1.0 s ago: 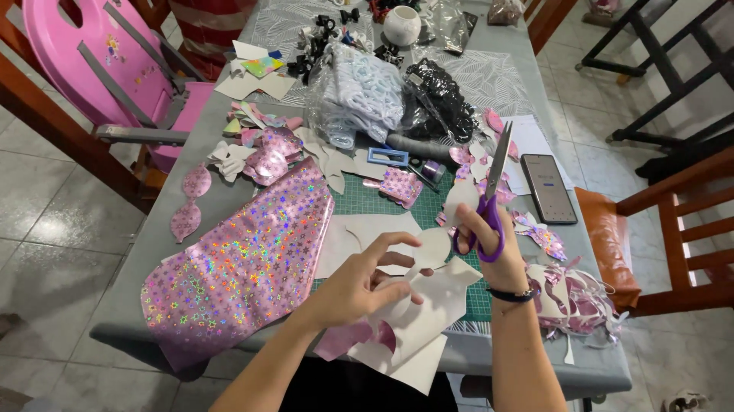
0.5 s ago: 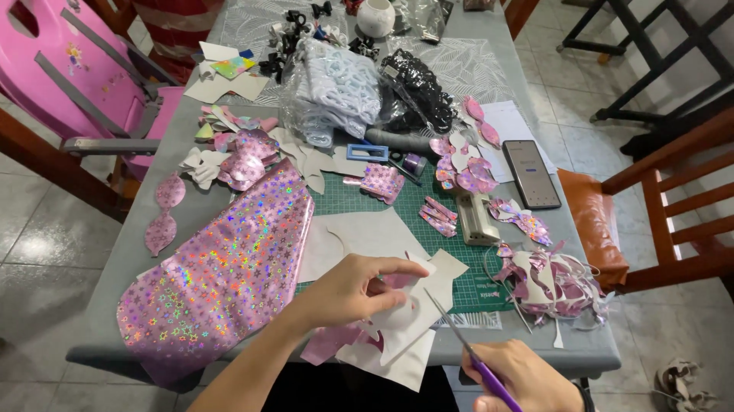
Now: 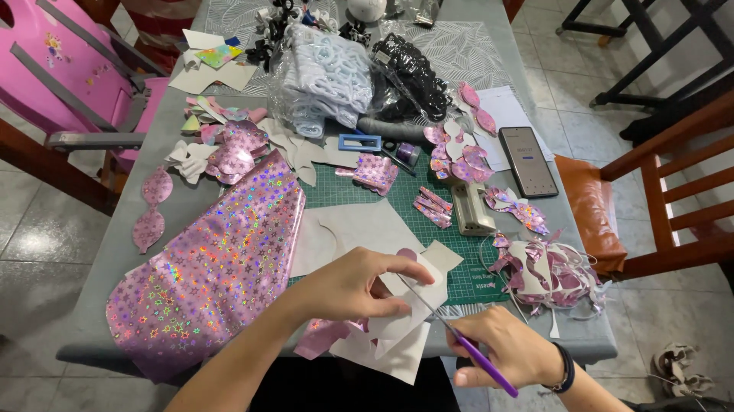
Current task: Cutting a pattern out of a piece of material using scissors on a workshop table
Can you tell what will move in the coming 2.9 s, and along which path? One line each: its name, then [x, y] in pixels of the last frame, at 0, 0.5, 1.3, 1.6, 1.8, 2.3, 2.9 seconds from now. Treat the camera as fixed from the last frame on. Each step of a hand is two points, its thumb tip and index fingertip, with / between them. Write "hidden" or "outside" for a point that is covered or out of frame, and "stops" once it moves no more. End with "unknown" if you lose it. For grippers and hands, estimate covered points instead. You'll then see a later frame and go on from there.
purple-handled scissors: [454, 333] [454, 332] [471, 342] [464, 341] [461, 337] [471, 340] [537, 329]
pink bow-shaped cutout with white back: [411, 292] [410, 293] [411, 297] [417, 297] [415, 298] [422, 295] [466, 296]
left hand: [406, 311]/[430, 287] [406, 317]/[432, 293] [411, 312]/[435, 276] [419, 315]/[441, 277] [417, 318]/[443, 278] [433, 317]/[462, 279] [507, 287]/[542, 266]
right hand: [452, 380]/[466, 356] [453, 377]/[467, 355] [469, 391]/[477, 364] [465, 390]/[474, 364] [462, 386]/[471, 363] [470, 385]/[482, 365] [526, 354]/[538, 360]

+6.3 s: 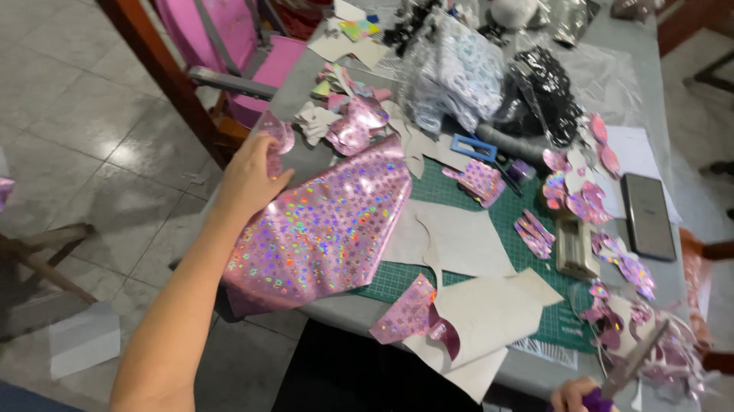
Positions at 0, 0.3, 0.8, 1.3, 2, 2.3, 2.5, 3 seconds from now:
purple-handled scissors: [614, 383] [590, 400] outside [570, 398] [562, 298] [564, 294] [564, 296] [588, 311]
white-backed pink material sheet with cut edges: [470, 320] [470, 320] [485, 330] [504, 307] [441, 295] [441, 285] [444, 283] [478, 269]
pink bow-shaped cutout with white back: [274, 140] [283, 143] [277, 161] stops
left hand: [292, 171]/[279, 146] [300, 160]/[290, 137] [469, 346]/[475, 274] [507, 282]/[506, 281] [490, 312]/[444, 277] [480, 315]/[446, 272] [476, 310]/[450, 274] [490, 316]/[475, 267]
right hand: [587, 406]/outside [542, 411]/outside outside [521, 407]/outside [505, 305]/[529, 317] [502, 308]/[527, 319] [503, 305]/[530, 318] [517, 302]/[541, 323]

